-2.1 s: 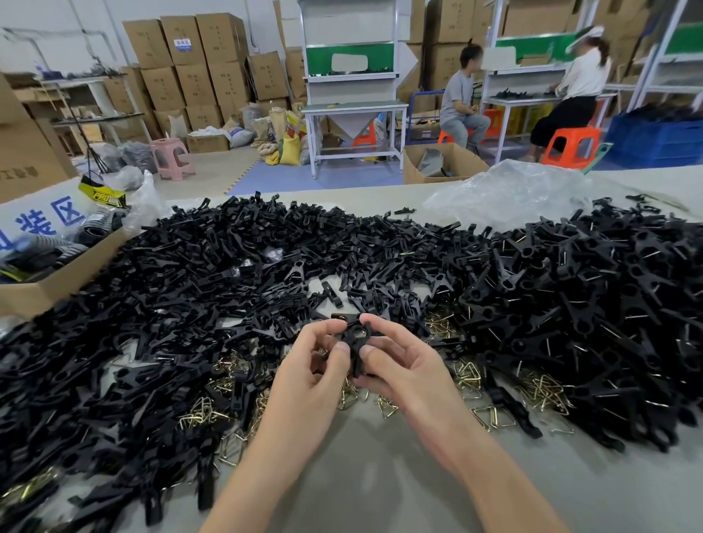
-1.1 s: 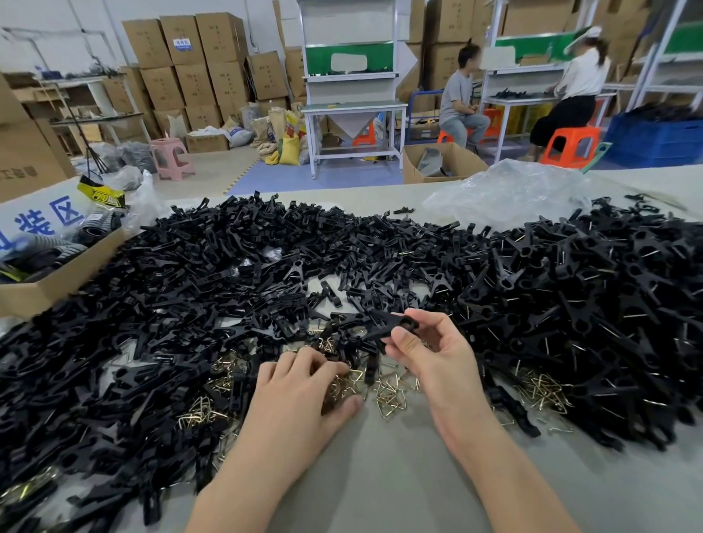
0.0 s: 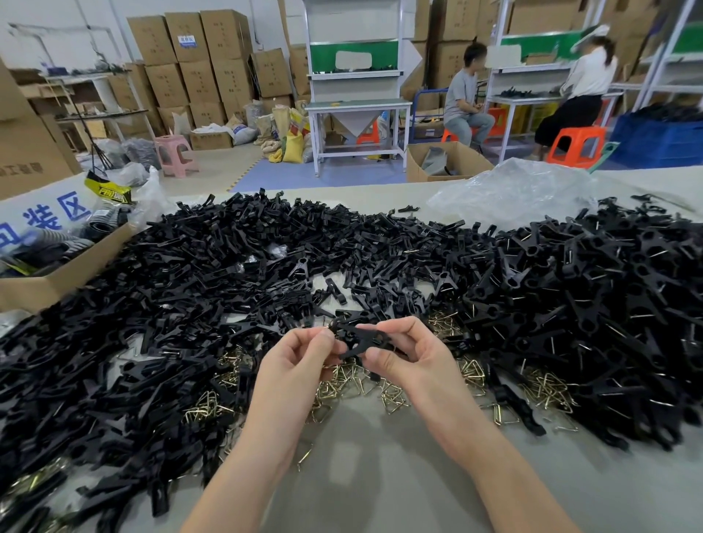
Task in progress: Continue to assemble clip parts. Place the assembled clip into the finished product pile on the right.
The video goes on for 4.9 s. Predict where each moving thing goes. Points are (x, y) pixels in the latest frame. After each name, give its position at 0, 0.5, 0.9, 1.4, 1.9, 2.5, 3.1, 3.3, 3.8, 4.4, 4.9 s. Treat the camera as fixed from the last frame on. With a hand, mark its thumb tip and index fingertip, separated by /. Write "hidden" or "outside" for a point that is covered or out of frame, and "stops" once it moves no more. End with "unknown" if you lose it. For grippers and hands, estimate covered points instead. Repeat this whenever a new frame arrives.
black plastic clip: (365, 340) (369, 335) (365, 337) (366, 337) (363, 344) (356, 382) (350, 377) (359, 361) hidden hidden hidden
brass wire spring: (331, 333) (338, 332) (346, 337) (348, 341) (347, 345) (354, 348) (361, 350) (363, 350) hidden hidden hidden
left hand: (326, 334)/(335, 340) (337, 335)/(348, 341) (342, 339)/(356, 340) (345, 343)/(360, 343) (349, 347)/(369, 352) (366, 344)/(380, 383) (358, 345)/(351, 403) (348, 336)/(397, 378) (367, 353)/(372, 353) (316, 301)/(300, 279) (289, 266)/(288, 276)
right hand: (364, 354)/(372, 334) (374, 347)/(378, 330) (375, 349)/(375, 328) (374, 351)/(374, 329) (370, 358)/(369, 333) (348, 364)/(332, 353) (345, 374)/(329, 357) (355, 365)/(346, 349) (477, 243)/(448, 244) (409, 309)/(397, 296) (399, 320)/(387, 304)

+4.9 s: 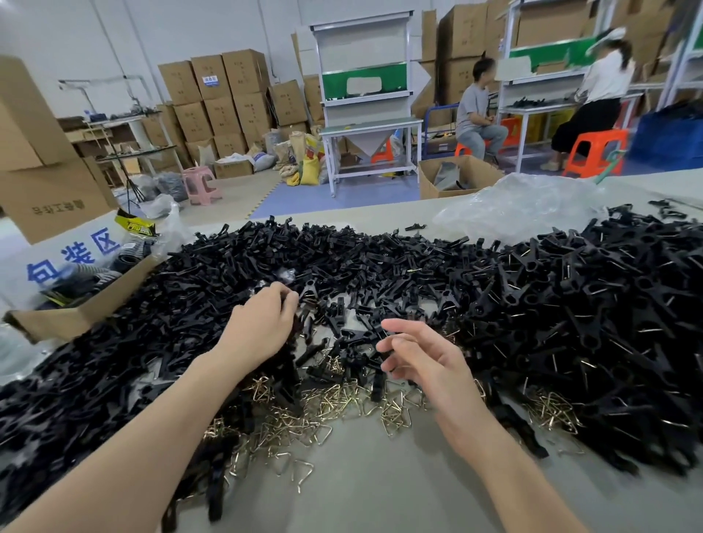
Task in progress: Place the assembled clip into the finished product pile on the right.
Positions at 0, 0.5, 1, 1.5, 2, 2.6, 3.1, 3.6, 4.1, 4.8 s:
black plastic clip: hidden hidden (375, 349) (388, 350) (393, 342) (369, 357) (368, 359) (370, 358) (383, 348) (406, 337)
left hand: (292, 290)/(292, 300) (354, 345)/(373, 350) (318, 333)/(336, 337) (353, 347)/(351, 326) (352, 351)/(358, 341) (358, 353)/(365, 332) (359, 355)/(371, 337) (359, 353)/(370, 340) (363, 362)/(374, 349) (381, 385)/(388, 385)
right hand: (394, 341)/(380, 326) (358, 374)/(339, 381) (376, 346)/(367, 342) (382, 360)/(375, 333) (389, 350)/(386, 319) (377, 360)/(371, 328) (374, 364)/(368, 333) (377, 361)/(371, 335) (383, 359)/(373, 343) (401, 352)/(398, 327)

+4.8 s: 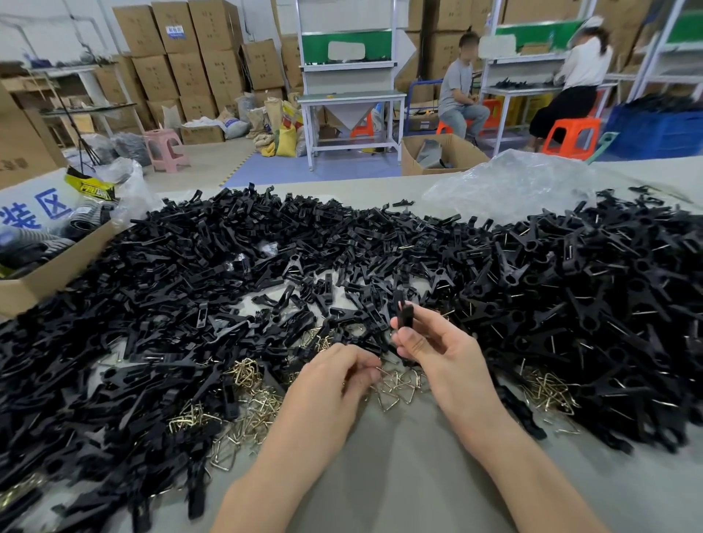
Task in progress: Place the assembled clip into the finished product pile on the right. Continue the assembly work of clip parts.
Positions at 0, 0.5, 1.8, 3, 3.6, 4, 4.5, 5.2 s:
black plastic clip: (404, 316) (380, 332) (369, 352) (357, 363) hidden hidden hidden hidden
brass wire spring: (380, 369) (360, 342) hidden hidden hidden hidden hidden hidden
black plastic clip: hidden hidden hidden hidden hidden hidden (331, 346) (382, 346)
left hand: (377, 367)/(385, 367) (345, 343)/(363, 331) (368, 342)/(364, 351) (394, 356)/(405, 369) (292, 350)/(274, 331) (310, 340)/(288, 351) (345, 336)/(343, 350) (264, 309)/(270, 314)
right hand: (398, 333)/(396, 306) (385, 343)/(387, 312) (373, 365)/(354, 333) (360, 385)/(344, 355) (395, 328)/(375, 311) (387, 337)/(365, 322) (346, 366)/(337, 343) (391, 333)/(380, 317)

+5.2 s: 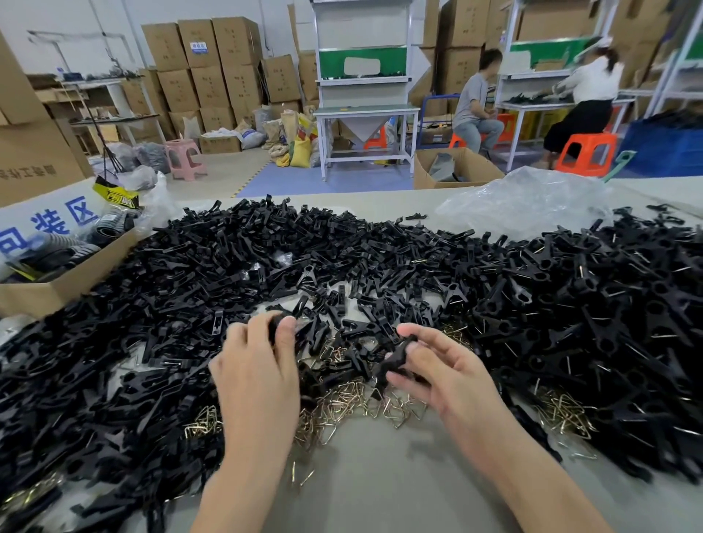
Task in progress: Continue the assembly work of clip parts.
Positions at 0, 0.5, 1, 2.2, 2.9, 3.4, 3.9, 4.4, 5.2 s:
black plastic clip: (395, 360) (411, 353) (414, 348) (393, 355) (442, 328) (422, 335) (394, 358) (391, 360) (369, 383)
brass wire spring: hidden hidden hidden hidden (398, 411) (380, 363) (378, 362) (378, 369) hidden
left hand: (281, 320)/(286, 324) (371, 349)/(373, 331) (368, 347)/(376, 330) (391, 363)/(388, 347) (410, 418)/(404, 396) (375, 351)/(380, 364) (369, 341)/(377, 355) (373, 352)/(380, 370) (403, 382)/(413, 392)
right hand: (405, 348)/(394, 332) (414, 344)/(406, 324) (424, 333)/(413, 321) (398, 354)/(401, 343) (424, 334)/(423, 320) (404, 349)/(402, 326) (390, 373)/(392, 346) (384, 376)/(391, 354) (368, 409)/(354, 355)

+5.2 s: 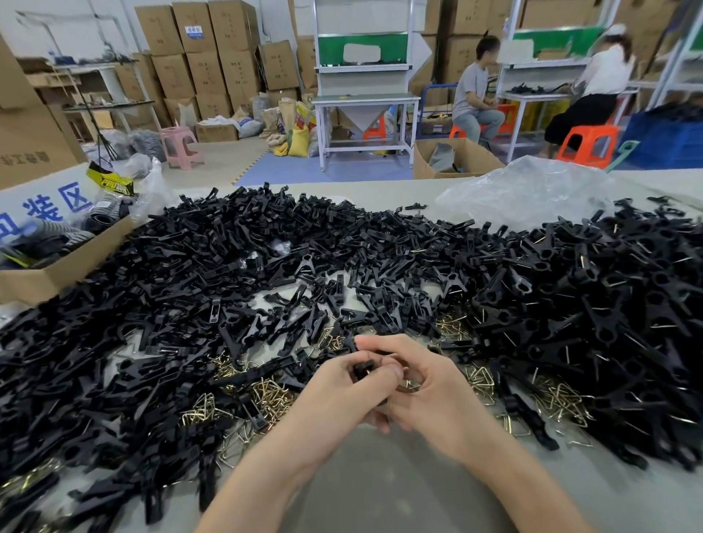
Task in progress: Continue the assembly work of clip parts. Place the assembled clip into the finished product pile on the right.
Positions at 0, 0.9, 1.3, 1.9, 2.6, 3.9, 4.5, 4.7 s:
black plastic clip: (368, 370) (614, 177) hidden hidden hidden hidden hidden hidden
black plastic clip: hidden hidden hidden (368, 358) (372, 334) (375, 323) stops
left hand: (402, 369)/(412, 380) (381, 341)/(382, 326) (318, 351)/(299, 342) (337, 352)/(321, 347) (329, 321)/(317, 329) (364, 336)/(369, 322) stops
right hand: (367, 396)/(353, 342) (556, 154)/(512, 181) (360, 354)/(347, 325) (349, 360)/(360, 339) (362, 345)/(365, 320) (377, 338)/(372, 312) stops

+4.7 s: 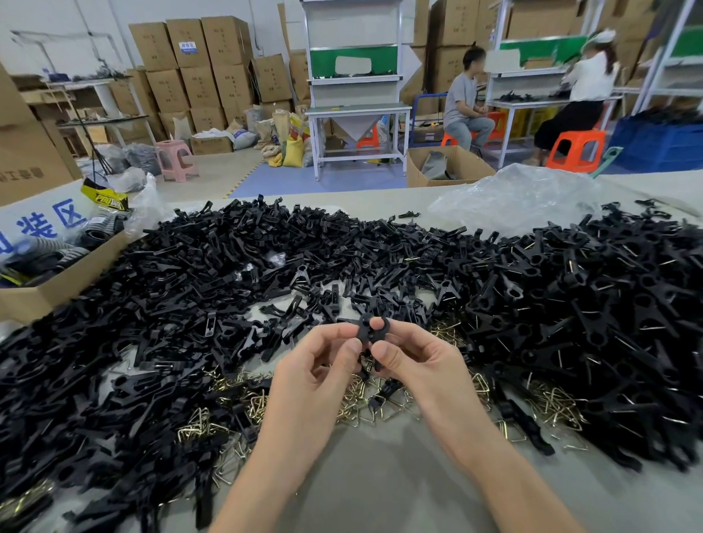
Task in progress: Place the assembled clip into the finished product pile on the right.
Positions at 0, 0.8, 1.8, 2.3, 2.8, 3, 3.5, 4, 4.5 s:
black plastic clip: (371, 332) (378, 347) (417, 324) (396, 328) (394, 330) (383, 334) (368, 342) stops
brass wire spring: hidden hidden hidden (343, 349) (346, 346) (339, 330) (346, 334) stops
left hand: (358, 345)/(362, 330) (356, 348)/(370, 332) (364, 363)/(366, 370) (333, 340)/(348, 339) (336, 340)/(347, 344) (327, 333)/(334, 334) (332, 330)/(345, 335) (335, 333)/(347, 337) (337, 330)/(351, 339)
right hand: (373, 345)/(365, 322) (381, 347)/(371, 329) (416, 322)/(422, 305) (392, 338)/(401, 318) (390, 339)/(399, 319) (381, 346)/(388, 323) (367, 361)/(370, 333) stops

